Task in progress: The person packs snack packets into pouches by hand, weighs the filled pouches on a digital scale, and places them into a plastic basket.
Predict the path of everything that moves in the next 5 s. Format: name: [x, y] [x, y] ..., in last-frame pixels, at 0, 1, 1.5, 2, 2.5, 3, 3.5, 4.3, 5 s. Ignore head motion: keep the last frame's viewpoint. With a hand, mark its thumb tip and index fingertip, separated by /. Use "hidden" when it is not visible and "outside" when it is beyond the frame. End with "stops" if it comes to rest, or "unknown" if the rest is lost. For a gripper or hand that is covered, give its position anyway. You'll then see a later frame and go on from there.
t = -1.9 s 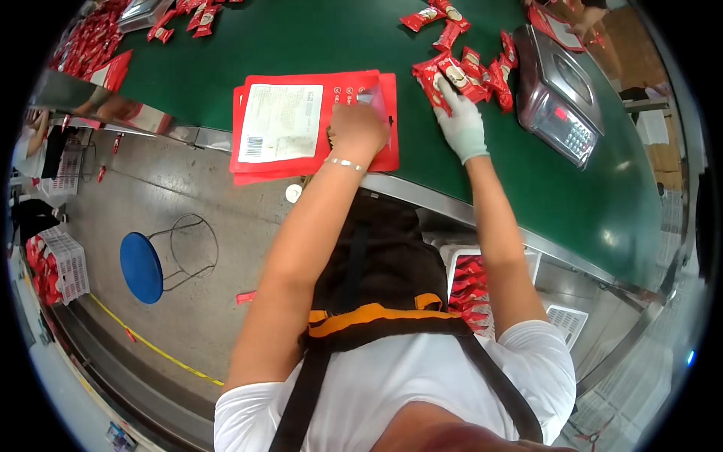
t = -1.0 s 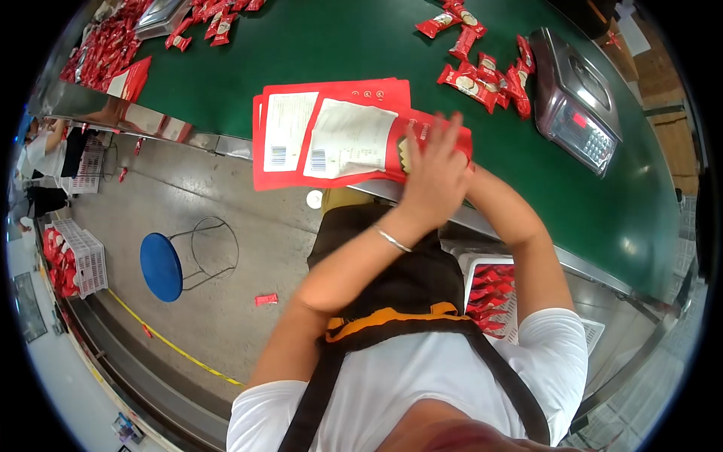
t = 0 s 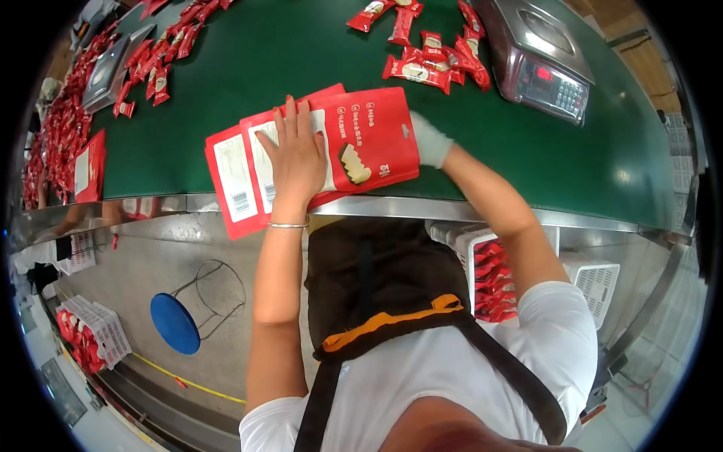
red pouch with white label: [333, 147] [327, 149] [330, 150] [328, 145] [328, 150] [329, 149] [330, 149] [326, 152] [316, 153]
bunch of red snack packets: [420, 70] [439, 102] hidden hidden hidden hidden hidden hidden hidden
bunch of red snack packets: [403, 25] [403, 25] [403, 25] [417, 14] [421, 131] hidden hidden hidden hidden
red snack packet: hidden hidden hidden hidden [418, 26] [418, 26] [418, 26] [432, 154] hidden
left hand: [314, 130]/[300, 99] [313, 126]/[296, 101] [326, 127]/[315, 97] [328, 126]/[316, 99] [325, 127]/[313, 97] [325, 129]/[313, 96] [334, 131]/[327, 99] [336, 133]/[324, 99] [334, 112]/[320, 84]
right hand: [383, 133]/[372, 116] [466, 119]/[448, 88] [391, 120]/[383, 106] [395, 19]/[404, 5] [417, 133]/[402, 110] [363, 136]/[341, 128] [374, 144]/[355, 132] [414, 137]/[406, 125] [347, 147]/[333, 133]

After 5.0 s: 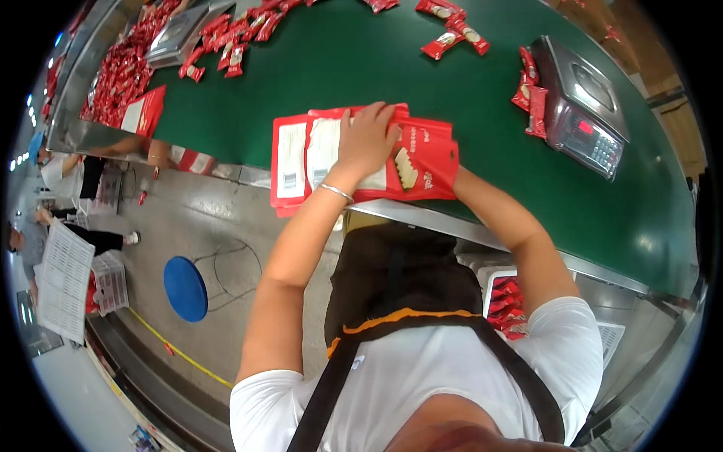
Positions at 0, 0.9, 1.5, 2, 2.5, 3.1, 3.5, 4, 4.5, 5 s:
red pouch with white label: [381, 156] [491, 99] [607, 119] [607, 119] [607, 119] [496, 125] [387, 186] [382, 181] [378, 171] [381, 175]
red pouch with white label: [322, 153] [322, 153] [347, 158] [351, 161] [351, 160] [344, 150] stops
red snack packet: hidden hidden hidden hidden hidden hidden hidden [482, 157] [491, 152] [500, 148]
red snack packet: hidden hidden hidden hidden hidden hidden outside outside outside [415, 64]
left hand: [401, 124]/[394, 97] [468, 103]/[474, 78] [441, 203]/[438, 172] [439, 202]/[437, 172] [438, 201]/[438, 173] [427, 185]/[416, 137] [382, 161]/[371, 131] [382, 165]/[373, 131] stops
right hand: [405, 159]/[394, 144] [514, 116]/[510, 103] [613, 201]/[597, 193] [596, 215]/[583, 214] [624, 179]/[614, 172] [559, 157]/[554, 132] [443, 159]/[421, 157] [480, 161]/[478, 154] outside [429, 76]/[429, 58]

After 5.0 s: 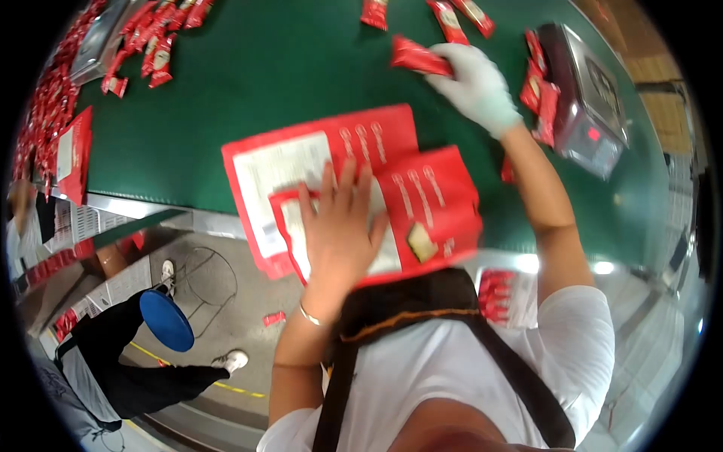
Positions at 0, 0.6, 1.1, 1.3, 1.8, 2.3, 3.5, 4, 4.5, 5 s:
red pouch with white label: [378, 220] [383, 225] [377, 215] [425, 251] [615, 106] [619, 126] [623, 330] [514, 353] [493, 340] hidden
red pouch with white label: [320, 175] [320, 175] [320, 175] [320, 175] [331, 192] [324, 185] [328, 183] [318, 177] [278, 158] [328, 184]
left hand: [378, 212]/[364, 166] [387, 197]/[368, 164] [420, 158]/[411, 155] [468, 183]/[459, 173] [453, 236]/[458, 207] [425, 227]/[416, 199] [417, 219]/[415, 195] [404, 206]/[395, 179] [354, 181]/[346, 153] [378, 212]/[396, 180]
right hand: [435, 73]/[436, 47] [412, 197]/[397, 180] [413, 211]/[397, 186] [513, 241]/[496, 167] [632, 139]/[621, 132] [604, 216]/[587, 205] [653, 303]/[654, 292] [524, 351]/[528, 349] [516, 330]/[518, 327] [535, 223]/[559, 200]

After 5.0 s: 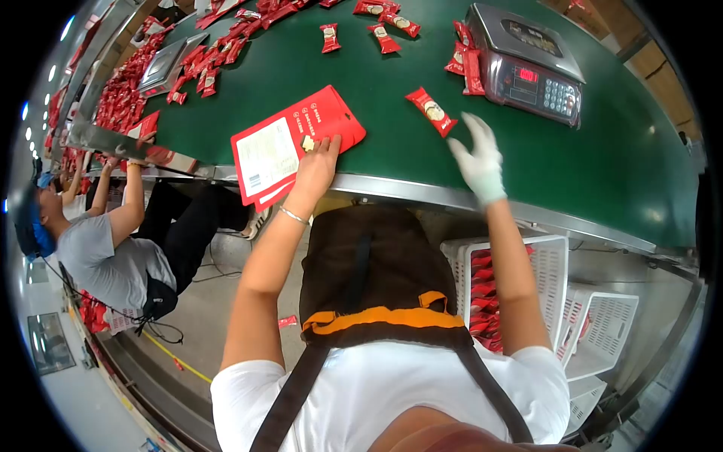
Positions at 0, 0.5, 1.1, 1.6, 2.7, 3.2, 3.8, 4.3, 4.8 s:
red pouch with white label: [296, 142] [306, 148] [306, 148] [306, 148] [302, 147] [292, 145] [306, 151] [323, 149] [315, 151]
red snack packet: [330, 38] [330, 38] [340, 48] [369, 76] hidden hidden hidden hidden hidden
pair of red snack packets: [374, 7] [374, 7] [374, 10] [385, 42] stops
bunch of red snack packets: [465, 62] [458, 58] [414, 60] [438, 76] stops
bunch of red snack packets: hidden hidden hidden hidden [402, 83] [346, 130] hidden hidden hidden
left hand: [326, 155]/[336, 131] [324, 95]/[324, 74] [350, 10]/[349, 2] [359, 40]/[352, 29] [352, 139]/[338, 138] [339, 144]/[338, 144] [358, 149]/[355, 148] [314, 112]/[313, 114] [301, 133]/[294, 111]
right hand: [453, 139]/[466, 112] [440, 28]/[456, 32] outside [400, 23]/[403, 20] [397, 104]/[396, 75] [362, 153]/[352, 121] [336, 160]/[328, 151] [335, 160]/[329, 154] [342, 152]/[340, 145]

